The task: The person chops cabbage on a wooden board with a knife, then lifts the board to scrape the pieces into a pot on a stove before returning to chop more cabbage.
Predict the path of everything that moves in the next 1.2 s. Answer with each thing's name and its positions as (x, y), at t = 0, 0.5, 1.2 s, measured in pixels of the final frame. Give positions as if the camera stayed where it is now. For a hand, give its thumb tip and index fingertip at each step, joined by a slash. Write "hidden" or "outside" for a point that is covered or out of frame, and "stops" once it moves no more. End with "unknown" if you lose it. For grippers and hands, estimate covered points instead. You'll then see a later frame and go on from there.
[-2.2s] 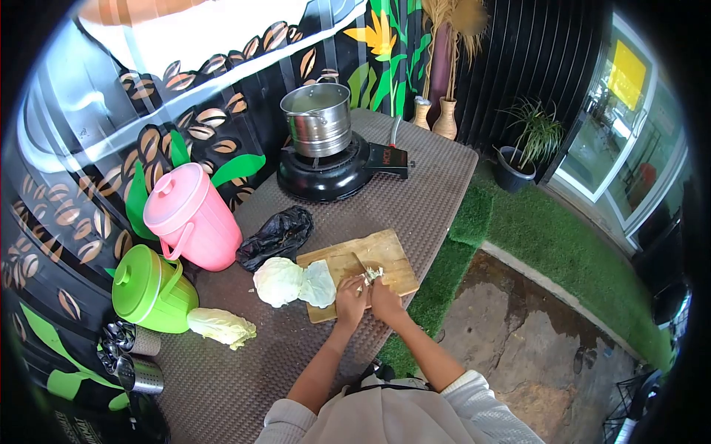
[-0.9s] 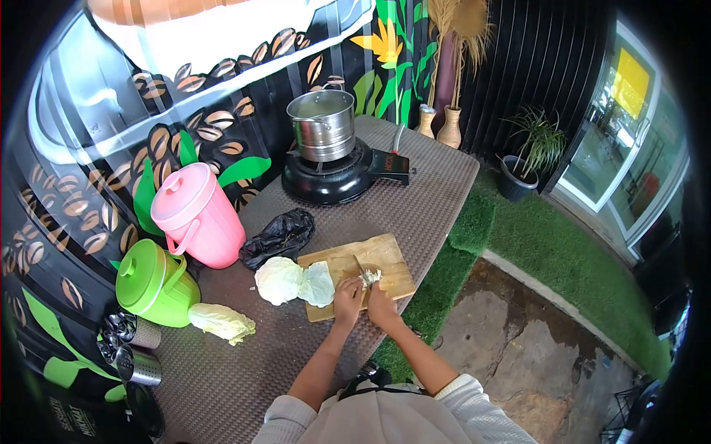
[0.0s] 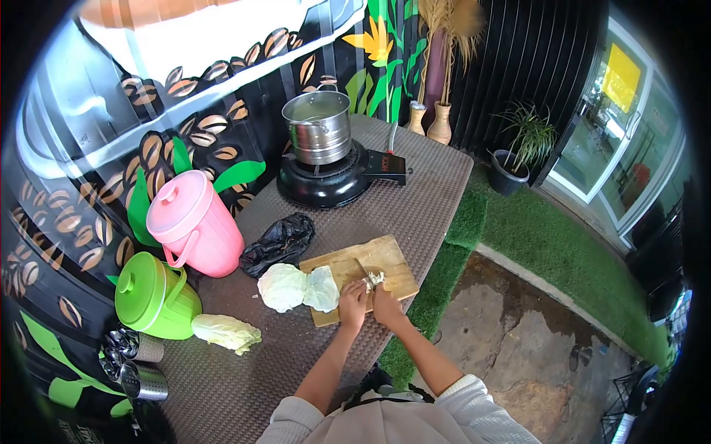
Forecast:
right hand: (375, 295)/(381, 291) (379, 299)/(382, 288) (378, 311)/(383, 298)

